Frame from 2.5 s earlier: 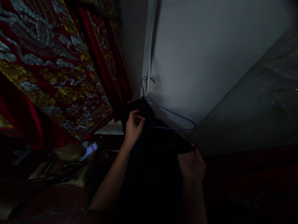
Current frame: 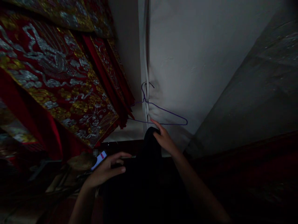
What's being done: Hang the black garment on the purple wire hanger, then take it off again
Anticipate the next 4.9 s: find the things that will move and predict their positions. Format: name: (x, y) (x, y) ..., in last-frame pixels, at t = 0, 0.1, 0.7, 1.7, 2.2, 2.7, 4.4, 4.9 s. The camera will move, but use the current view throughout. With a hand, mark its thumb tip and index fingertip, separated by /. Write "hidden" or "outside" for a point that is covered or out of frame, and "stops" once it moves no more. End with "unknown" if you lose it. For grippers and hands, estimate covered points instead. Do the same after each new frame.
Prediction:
black short-sleeved garment: (145, 174) (145, 175) (147, 161) (147, 151) (156, 152) (152, 150) (132, 188) (141, 170)
purple wire hanger: (149, 111) (149, 111) (149, 111) (148, 112) (150, 111) (149, 111) (133, 147) (143, 132)
left hand: (126, 167)/(131, 158) (127, 169)/(131, 160) (116, 133)/(119, 128) unknown
right hand: (155, 132)/(150, 120) (152, 131)/(148, 120) (166, 134)/(166, 136) (173, 116)/(174, 110) unknown

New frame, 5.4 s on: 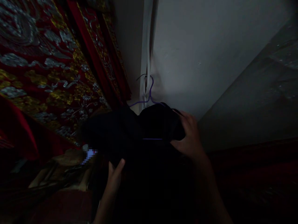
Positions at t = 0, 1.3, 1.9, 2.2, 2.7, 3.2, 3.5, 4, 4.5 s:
black short-sleeved garment: (142, 156) (142, 155) (144, 157) (147, 161) (147, 169) (148, 162) (151, 175) (146, 163) (144, 165)
left hand: (122, 156)/(118, 149) (133, 155)/(137, 156) (145, 171)/(141, 162) (146, 173)/(144, 169) (153, 179)/(151, 184) (154, 174)/(154, 176) (150, 139)/(153, 128) (125, 116)/(124, 118) (105, 116)/(105, 118)
right hand: (169, 134)/(173, 112) (146, 164)/(146, 165) (144, 168)/(147, 176) (147, 175)/(146, 184) (153, 175)/(153, 183) (160, 124)/(157, 130) (159, 130)/(157, 137) (146, 144)/(146, 150) (145, 170)/(145, 176)

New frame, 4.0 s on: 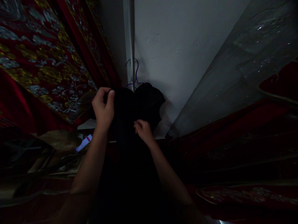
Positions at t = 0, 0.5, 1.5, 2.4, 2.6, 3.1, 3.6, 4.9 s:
black short-sleeved garment: (133, 134) (131, 136) (134, 136) (137, 162) (140, 151) (131, 145) (136, 143) (135, 142)
left hand: (111, 91)/(111, 94) (95, 96)/(95, 99) (100, 115)/(105, 116) (132, 126)/(136, 122) (132, 137)/(132, 140) (116, 134)/(115, 135) (114, 109)/(110, 113) (119, 98)/(124, 94)
right hand: (135, 122)/(135, 127) (133, 140)/(133, 145) (130, 144)/(131, 150) (140, 123)/(137, 122) (148, 104)/(143, 100) (145, 103)/(144, 106) (152, 106)/(158, 111) (163, 104)/(165, 93)

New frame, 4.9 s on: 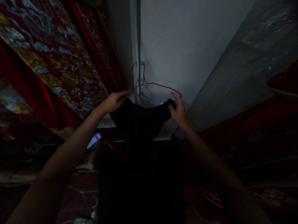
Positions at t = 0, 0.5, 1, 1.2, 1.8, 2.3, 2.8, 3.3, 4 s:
black short-sleeved garment: (141, 140) (152, 137) (150, 133) (150, 132) (132, 146) (129, 142) (141, 129) (143, 133) (138, 134)
purple wire hanger: (144, 95) (141, 92) (142, 93) (146, 91) (120, 114) (113, 112) (133, 91) (133, 95) (133, 95)
left hand: (126, 99)/(131, 95) (123, 90)/(123, 89) (119, 97)/(120, 100) (120, 92)/(123, 92) (125, 97)/(136, 106) (111, 96)/(111, 98) (128, 121)/(133, 113) (138, 136)/(139, 135) (138, 139)/(130, 134)

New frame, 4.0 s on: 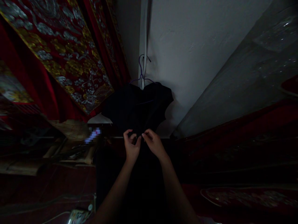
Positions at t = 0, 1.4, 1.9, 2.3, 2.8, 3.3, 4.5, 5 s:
black short-sleeved garment: (141, 131) (144, 132) (141, 130) (133, 127) (141, 145) (145, 165) (138, 136) (140, 128)
left hand: (141, 136)/(132, 131) (143, 126)/(142, 123) (136, 90)/(136, 91) unknown
right hand: (142, 134)/(143, 137) (142, 90)/(143, 98) (140, 100)/(142, 108) (132, 124)/(133, 131) (149, 127)/(148, 132) (146, 136)/(141, 134) (149, 104)/(152, 109) (167, 93)/(170, 97)

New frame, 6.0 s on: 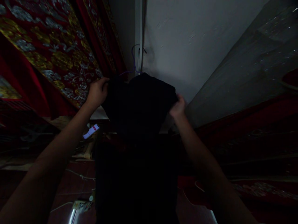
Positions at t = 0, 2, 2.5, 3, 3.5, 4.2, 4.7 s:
black short-sleeved garment: (140, 121) (132, 128) (138, 126) stops
purple wire hanger: (139, 82) (149, 90) (139, 86) (142, 85) stops

